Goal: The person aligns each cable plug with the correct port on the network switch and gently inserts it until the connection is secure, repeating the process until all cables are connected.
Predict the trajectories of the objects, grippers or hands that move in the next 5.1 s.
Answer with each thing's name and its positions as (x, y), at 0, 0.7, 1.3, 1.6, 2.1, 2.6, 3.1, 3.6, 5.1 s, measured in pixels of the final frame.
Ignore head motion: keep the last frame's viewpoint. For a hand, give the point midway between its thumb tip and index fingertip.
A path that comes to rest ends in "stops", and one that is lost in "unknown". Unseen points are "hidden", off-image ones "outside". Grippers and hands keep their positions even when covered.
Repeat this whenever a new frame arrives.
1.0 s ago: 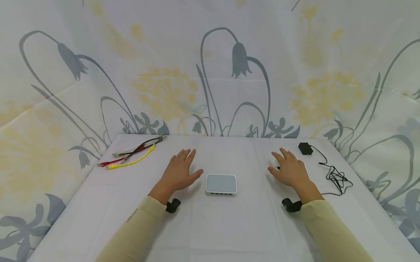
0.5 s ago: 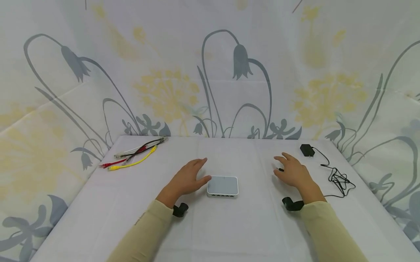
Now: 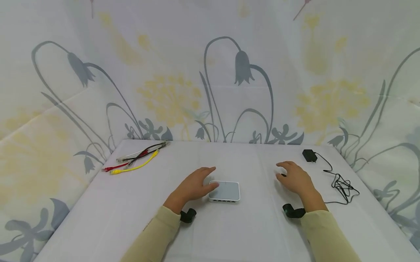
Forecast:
black power adapter cable: (341, 186) (341, 186) (341, 185) (341, 185) (340, 184) (338, 185) (335, 185) (332, 184) (324, 183)
left hand: (219, 175) (226, 185) (227, 190) stops
right hand: (278, 169) (283, 173) (285, 177) (282, 177) (275, 177) (269, 178) (264, 179) (258, 183) (246, 188)

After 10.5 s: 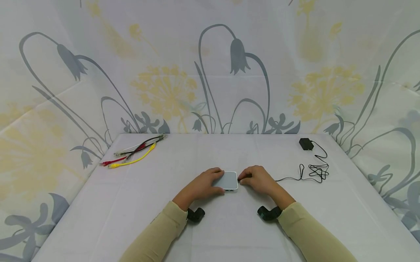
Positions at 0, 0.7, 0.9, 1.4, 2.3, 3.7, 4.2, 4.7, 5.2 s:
white network switch: (225, 181) (225, 181) (226, 181) (226, 181) (226, 181) (227, 176) (225, 176) (226, 174) (232, 170)
black power adapter cable: (318, 172) (317, 172) (317, 171) (316, 171) (315, 171) (309, 174) (306, 175) (306, 176) (311, 175)
left hand: (226, 180) (227, 180) (227, 180) (227, 180) (227, 180) (223, 175) (226, 176) (228, 176) (235, 172)
right hand: (241, 179) (241, 180) (241, 180) (240, 180) (240, 179) (241, 188) (238, 189) (226, 184) (230, 183)

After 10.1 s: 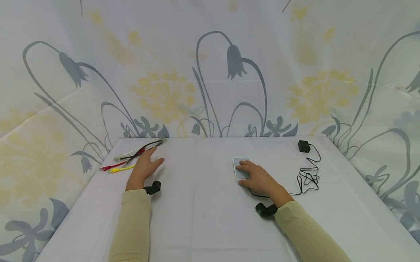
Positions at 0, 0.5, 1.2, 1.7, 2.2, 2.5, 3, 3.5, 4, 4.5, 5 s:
yellow ethernet cable: (132, 167) (132, 167) (133, 167) (137, 172) (139, 172) (141, 172) (143, 174) (150, 174) (159, 177) (166, 177) (174, 178)
left hand: (162, 153) (160, 154) (156, 156) (156, 162) (159, 163) (161, 161) (165, 158) (174, 159) (182, 162) (190, 167) (199, 171)

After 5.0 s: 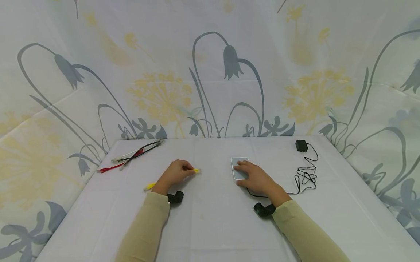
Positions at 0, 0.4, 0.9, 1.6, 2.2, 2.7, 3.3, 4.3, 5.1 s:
yellow ethernet cable: (171, 179) (177, 179) (182, 180) (189, 182) (192, 182) (194, 182) stops
left hand: (197, 171) (203, 173) (208, 176) (215, 178) (218, 179) stops

